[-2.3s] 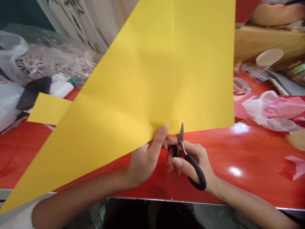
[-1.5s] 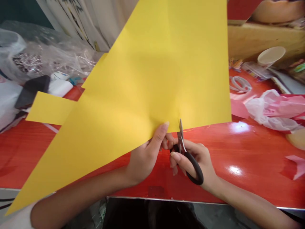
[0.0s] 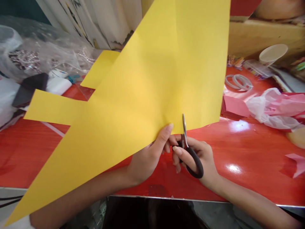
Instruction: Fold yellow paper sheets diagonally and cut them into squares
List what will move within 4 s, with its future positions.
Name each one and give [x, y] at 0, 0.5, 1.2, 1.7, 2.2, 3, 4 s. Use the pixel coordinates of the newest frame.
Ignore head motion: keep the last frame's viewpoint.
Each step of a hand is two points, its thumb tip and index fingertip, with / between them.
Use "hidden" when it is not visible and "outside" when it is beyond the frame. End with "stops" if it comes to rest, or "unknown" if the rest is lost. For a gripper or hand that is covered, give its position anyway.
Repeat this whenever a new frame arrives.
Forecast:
black-handled scissors: [186, 147] [186, 145] [188, 143] [190, 143] [192, 142] [193, 140] [193, 137]
diagonally creased yellow sheet: [143, 92] [146, 93] [147, 97] [150, 97] [154, 101] [156, 105] [157, 108]
left hand: [168, 129]/[173, 146] [171, 128]/[173, 149] [174, 130]/[173, 154] [177, 131]/[174, 161] [178, 132]/[175, 162] [177, 135]/[180, 163] [178, 138]/[179, 160]
right hand: [172, 149]/[171, 150] [172, 148]/[169, 148] [171, 150]/[178, 156] [174, 148]/[180, 154] [175, 147]/[183, 154] [177, 144]/[184, 151] [180, 141]/[184, 149]

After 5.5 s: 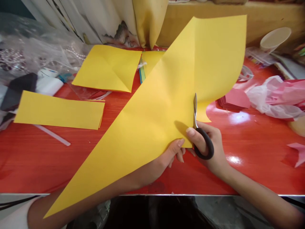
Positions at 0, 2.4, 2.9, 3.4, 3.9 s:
black-handled scissors: [197, 128] [211, 121] [216, 119] [221, 115] [221, 114]
right hand: [183, 131]/[188, 141] [198, 120]/[202, 136] [202, 117]/[205, 135] [207, 114]/[207, 132] [210, 111]/[208, 131]

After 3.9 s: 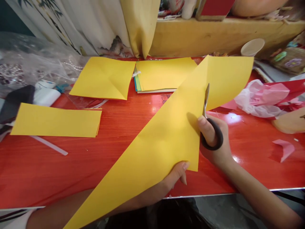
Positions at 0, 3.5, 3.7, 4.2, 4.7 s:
black-handled scissors: [206, 118] [229, 97] [229, 97] [229, 95] [224, 95]
diagonally creased yellow sheet: [166, 141] [172, 152] [172, 152] [172, 152] [158, 137]
left hand: [186, 164]/[181, 183] [194, 174]/[186, 192] [191, 173]/[185, 191] [194, 174]/[183, 190] [184, 155]/[182, 182]
right hand: [195, 116]/[197, 133] [215, 94]/[218, 120] [215, 93]/[219, 120] [216, 92]/[221, 117] [223, 87]/[206, 102]

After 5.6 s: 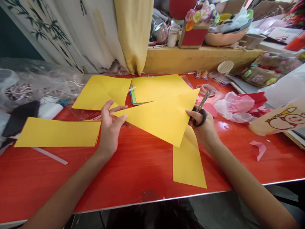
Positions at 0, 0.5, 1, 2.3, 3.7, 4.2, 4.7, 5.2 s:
black-handled scissors: [200, 109] [202, 109] [199, 110] [179, 122] [158, 131] [130, 131] [123, 130] [123, 130]
diagonally creased yellow sheet: [164, 116] [167, 117] [160, 103] [107, 97] [102, 89] [104, 90] [105, 88] [102, 65]
stack of yellow paper squares: [103, 93] [103, 93] [103, 93] hidden [103, 92] [105, 92] [108, 91] [104, 68]
left hand: [127, 115]/[116, 101] [132, 117]/[134, 111] [124, 112]/[125, 113] [78, 99]/[76, 96] [78, 102]/[80, 99] [85, 99]/[80, 100] unknown
right hand: [187, 112]/[188, 111] [190, 110]/[190, 109] [190, 107]/[184, 108] [171, 124]/[172, 117] [162, 134]/[159, 120] [146, 129]/[140, 126] [120, 93]/[120, 91] [133, 79]/[130, 73]

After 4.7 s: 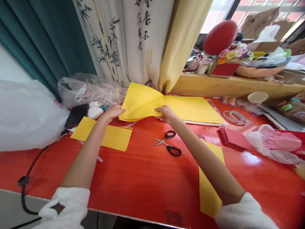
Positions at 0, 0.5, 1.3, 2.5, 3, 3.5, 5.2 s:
diagonally creased yellow sheet: [142, 102] [150, 88] [157, 102] [154, 100] [159, 102] [158, 102] [141, 99]
stack of yellow paper squares: [142, 104] [149, 89] [157, 102] [154, 100] [159, 102] [158, 102] [141, 99]
yellow paper strip: [211, 179] [211, 179] [211, 179] [211, 179] [211, 179] [211, 179] [220, 183]
right hand: [153, 108]/[152, 106] [173, 101]/[169, 95] [182, 89]/[174, 90] [175, 92]/[171, 94] [183, 85]/[178, 91] [182, 83]/[178, 95] [215, 152]/[216, 141]

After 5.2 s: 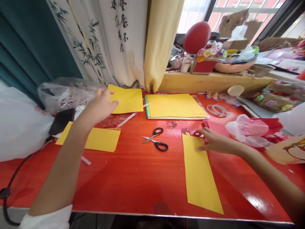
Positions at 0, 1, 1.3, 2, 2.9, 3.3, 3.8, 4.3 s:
yellow paper strip: [200, 170] [132, 135] [126, 143] [114, 146] [119, 142] [119, 145] [121, 137] [108, 146]
stack of yellow paper strips: [93, 137] [93, 138] [98, 140] [113, 148] [118, 143] [117, 145] [119, 138] [104, 147]
left hand: [119, 104]/[114, 95] [69, 140]/[62, 136] unknown
right hand: [198, 143]/[199, 133] [147, 132]/[145, 131] [149, 133]/[147, 132] [133, 155]/[133, 167] [140, 143]/[139, 137] [139, 147]/[140, 134] [142, 142]/[136, 140] [123, 149]/[117, 146]

